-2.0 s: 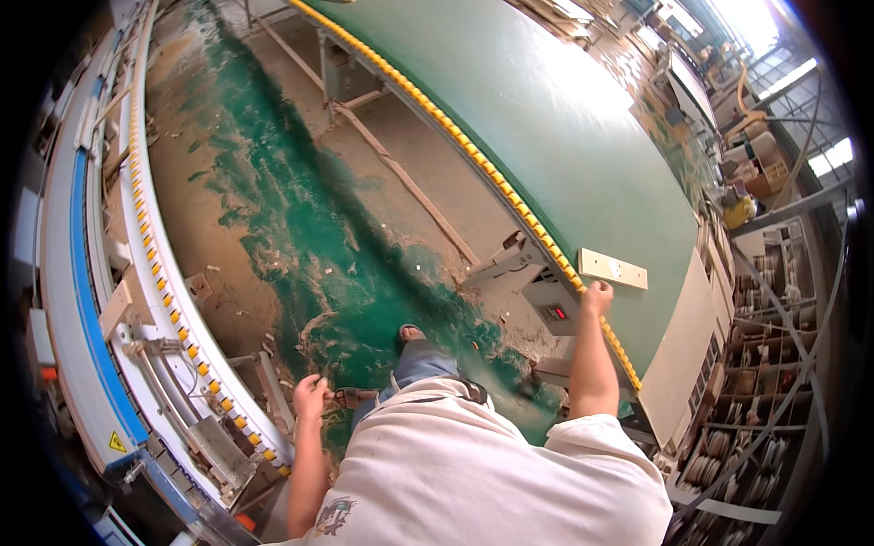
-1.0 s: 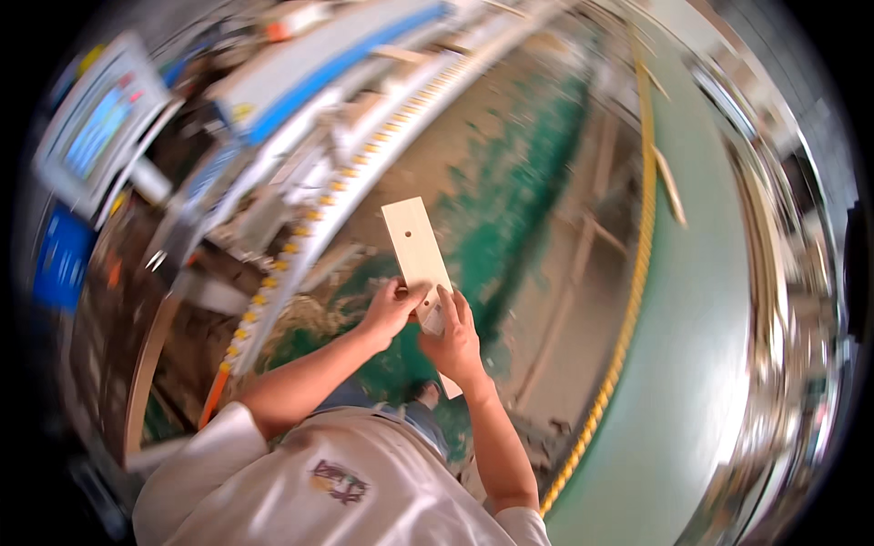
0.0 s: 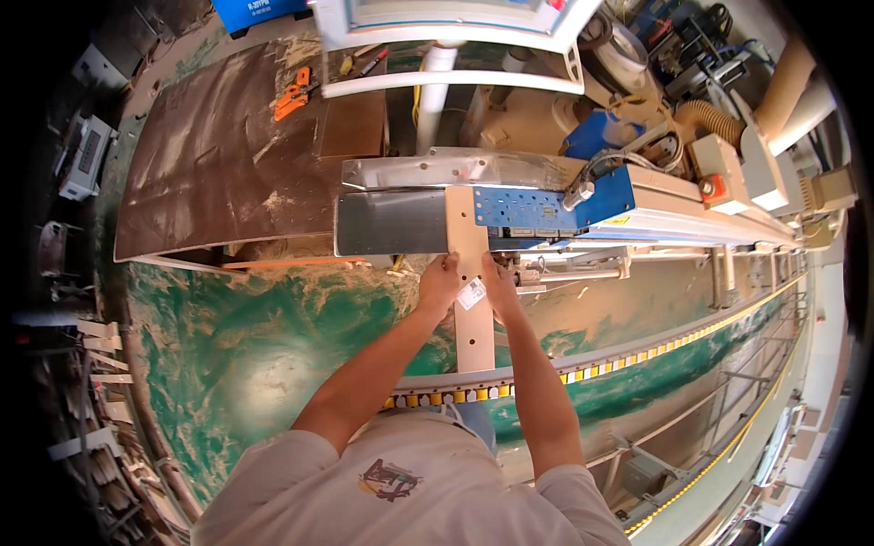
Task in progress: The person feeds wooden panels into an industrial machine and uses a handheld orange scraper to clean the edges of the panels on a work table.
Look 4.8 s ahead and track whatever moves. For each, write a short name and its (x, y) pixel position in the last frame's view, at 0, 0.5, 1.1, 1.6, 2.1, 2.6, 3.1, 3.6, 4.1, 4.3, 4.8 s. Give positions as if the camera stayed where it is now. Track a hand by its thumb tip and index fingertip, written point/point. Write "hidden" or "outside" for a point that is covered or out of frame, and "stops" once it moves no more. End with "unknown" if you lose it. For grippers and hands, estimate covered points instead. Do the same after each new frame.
short wooden panel with two holes: (470, 280) (572, 282) (626, 290) (684, 350) (684, 350) (684, 350) hidden hidden hidden hidden hidden
narrow wooden panel with label: (696, 471) (696, 471) (696, 471) (696, 471) outside outside (517, 458) (517, 458) (500, 431) (538, 451) (603, 505)
left hand: (452, 253)/(454, 261) (515, 250)/(510, 257) (574, 234)/(566, 242) (550, 426)/(542, 428) (487, 414)/(488, 404) (503, 493)/(495, 490) (492, 475)/(490, 471) (411, 424)/(403, 423) (391, 461)/(389, 458) (417, 462)/(412, 459) (558, 470)/(560, 459)
right hand: (486, 253)/(473, 268) (550, 249)/(537, 268) (611, 247)/(603, 256) (528, 525)/(527, 520) outside outside outside (447, 478)/(451, 475) (462, 431)/(476, 436) (486, 452)/(485, 440) (561, 506)/(551, 475)

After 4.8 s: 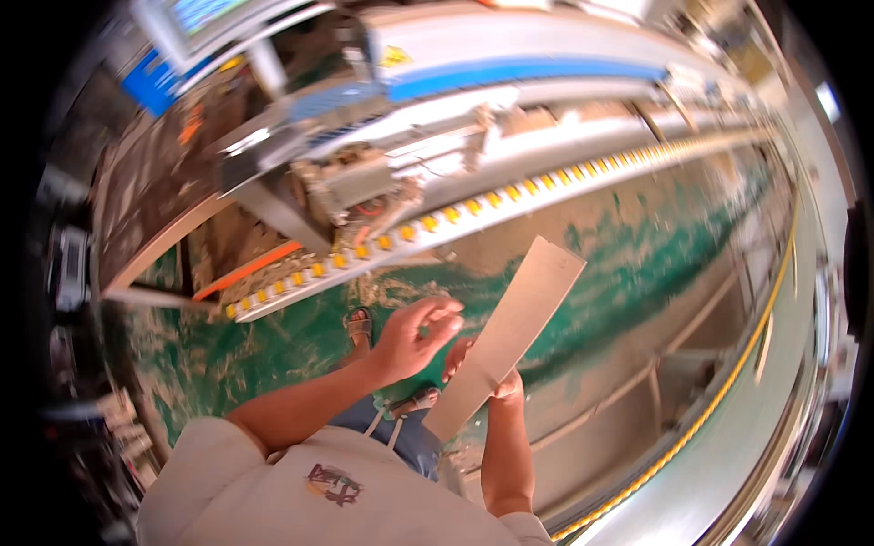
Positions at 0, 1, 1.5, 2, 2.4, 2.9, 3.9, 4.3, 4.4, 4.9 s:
narrow wooden panel with label: (508, 334) (336, 186) (364, 171) (431, 158) (466, 155) (626, 107) stops
narrow wooden panel with label: (763, 347) (763, 347) (763, 347) (763, 347) (763, 347) (763, 347) outside (418, 455) (359, 328) (300, 161)
left hand: (451, 323)/(452, 309) (314, 164)/(324, 175) (348, 154)/(353, 169) (402, 137)/(405, 149) (445, 115)/(448, 125) (427, 376)/(431, 375) (424, 500)/(430, 490) (452, 368)/(456, 373) (397, 283)/(407, 297) (329, 161)/(339, 169)
right hand: (496, 393)/(461, 346) (331, 148)/(336, 172) (364, 138)/(369, 162) (419, 120)/(422, 144) (471, 103)/(476, 115) (440, 518)/(442, 515) outside (401, 477)/(431, 467) (388, 415)/(408, 395) (343, 205)/(362, 188)

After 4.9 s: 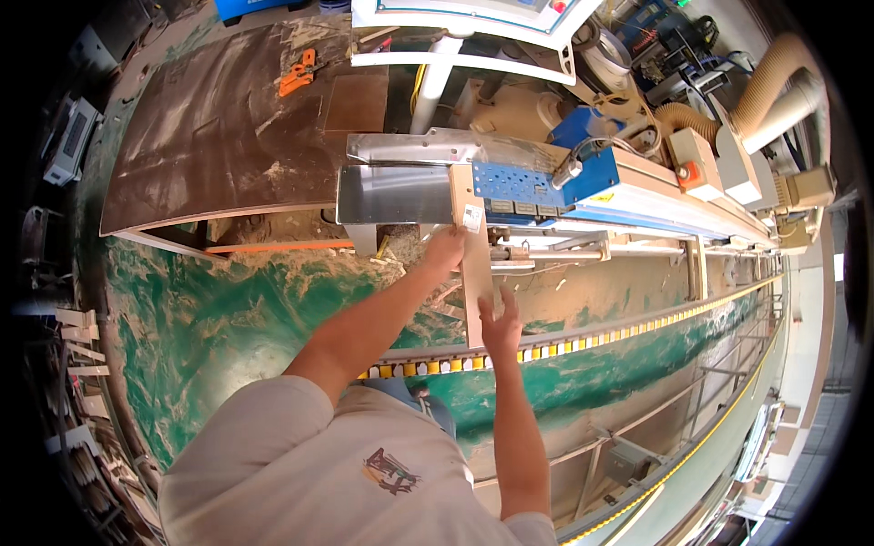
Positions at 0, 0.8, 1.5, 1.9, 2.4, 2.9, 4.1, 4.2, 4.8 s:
narrow wooden panel with label: (472, 257) (553, 258) (611, 279) (660, 304) (660, 304) hidden hidden hidden hidden
wide wooden panel with corner holes: outside outside outside outside outside outside (513, 451) (493, 399) (470, 255)
long wide wooden panel with corner holes: (639, 513) (639, 513) (639, 513) (639, 513) (639, 513) outside (307, 338) (267, 285) (256, 172)
left hand: (466, 230)/(468, 236) (497, 235)/(491, 240) (572, 229)/(569, 237) (574, 374)/(566, 376) (455, 463)/(457, 458) outside (300, 390)/(276, 361) (272, 346)/(245, 322) (358, 226)/(354, 223)
right hand: (482, 299)/(500, 285) (525, 223)/(514, 243) (591, 225)/(580, 238) (572, 472)/(564, 470) outside outside (506, 483)/(498, 471) (494, 424)/(487, 417) (491, 255)/(490, 273)

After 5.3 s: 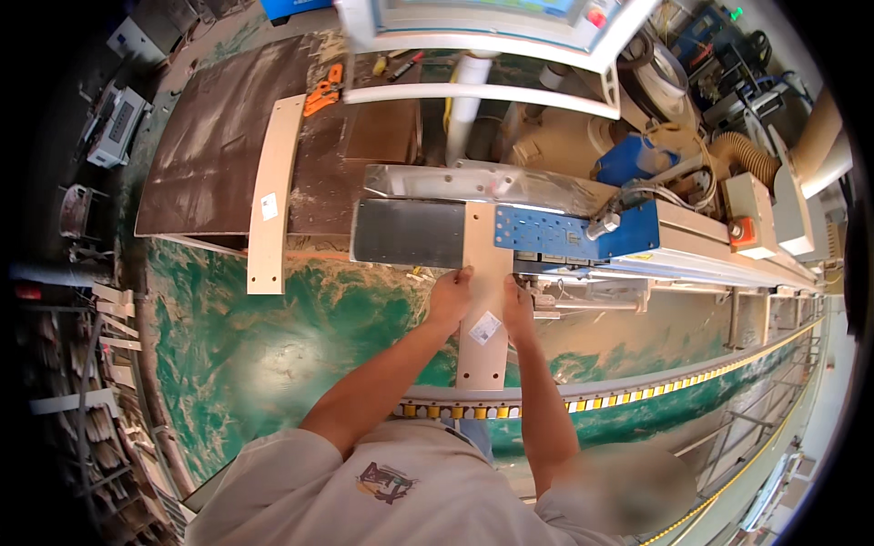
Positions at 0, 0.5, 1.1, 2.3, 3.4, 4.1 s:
wide wooden panel with corner holes: (483, 293) (542, 321) (599, 301) (746, 314) stops
long wide wooden panel with corner holes: (272, 194) (272, 194) (272, 194) (342, 301) (516, 342) (587, 343)
left hand: (472, 267)/(468, 276) (538, 271)/(536, 281) (594, 262)/(586, 274) (327, 311)/(337, 303) (506, 267)/(503, 276) (586, 268)/(579, 273)
right hand: (509, 279)/(500, 286) (581, 280)/(565, 295) (648, 285)/(646, 282) (359, 273)/(381, 283) (542, 317)/(529, 333) (612, 313)/(599, 321)

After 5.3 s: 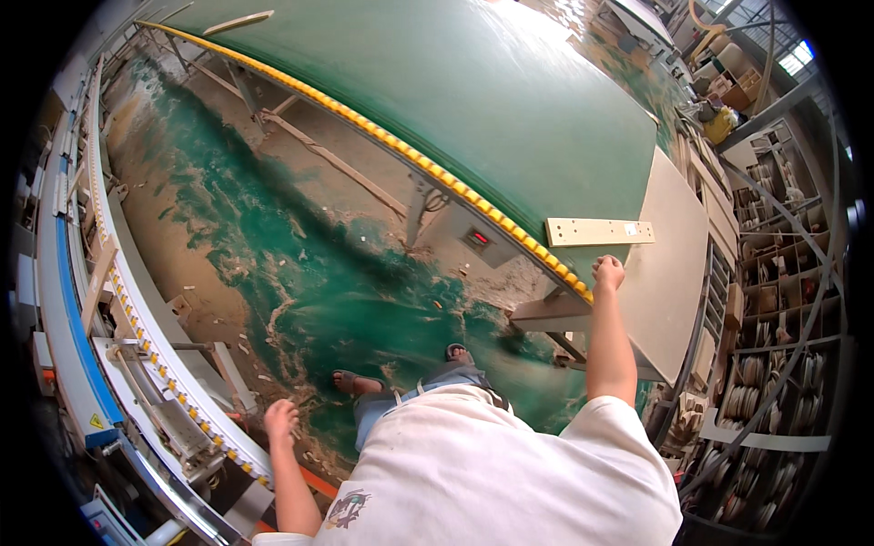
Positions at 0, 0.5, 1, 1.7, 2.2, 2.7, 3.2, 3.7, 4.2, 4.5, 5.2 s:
long wooden panel with many holes: (599, 232) (623, 258) (580, 268) (297, 533) (253, 543) (223, 525) (187, 491) (181, 484) hidden hidden hidden
orange handheld scraper: outside outside outside outside outside outside outside outside outside outside (604, 397)
left hand: (291, 401)/(289, 397) (532, 318)/(516, 301) (525, 348)/(491, 309) outside outside outside (230, 525)/(235, 533) (195, 490)/(202, 498) outside outside (589, 397)/(589, 385)
right hand: (607, 257)/(604, 256) (639, 260)/(632, 257) (596, 264)/(593, 256) (295, 528)/(293, 525) (238, 518)/(235, 510) (204, 502)/(188, 473) (157, 444)/(154, 443) (175, 441)/(174, 436) (264, 465)/(263, 455) (319, 500)/(315, 492) (611, 409)/(599, 386)

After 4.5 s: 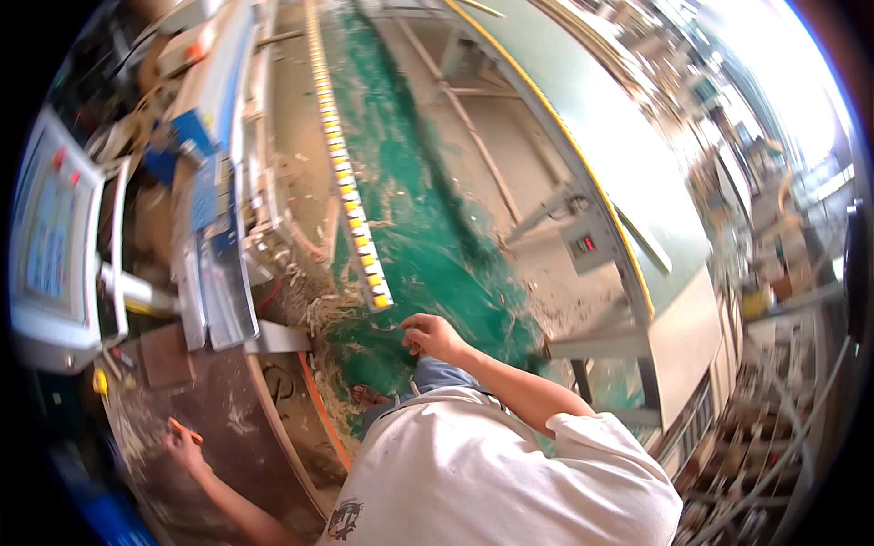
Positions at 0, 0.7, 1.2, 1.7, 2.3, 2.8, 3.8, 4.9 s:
long narrow wooden panel with two holes: (642, 239) (642, 239) (678, 337) (674, 379) (675, 395) (679, 397) (687, 402) (700, 385)
orange handheld scraper: (184, 431) (653, 356) (652, 407) (656, 434) (646, 425) (648, 423) (643, 431) (624, 432)
left hand: (188, 422)/(178, 418) (644, 350)/(644, 344) (641, 317)/(650, 307) (638, 394)/(649, 375) (671, 395)/(679, 391) unknown
right hand: (417, 332)/(410, 326) (653, 369)/(646, 354) (651, 413)/(651, 407) (654, 435)/(650, 435) (638, 427)/(636, 427) (638, 425)/(636, 425) (639, 435)/(637, 435) (625, 434)/(622, 436)

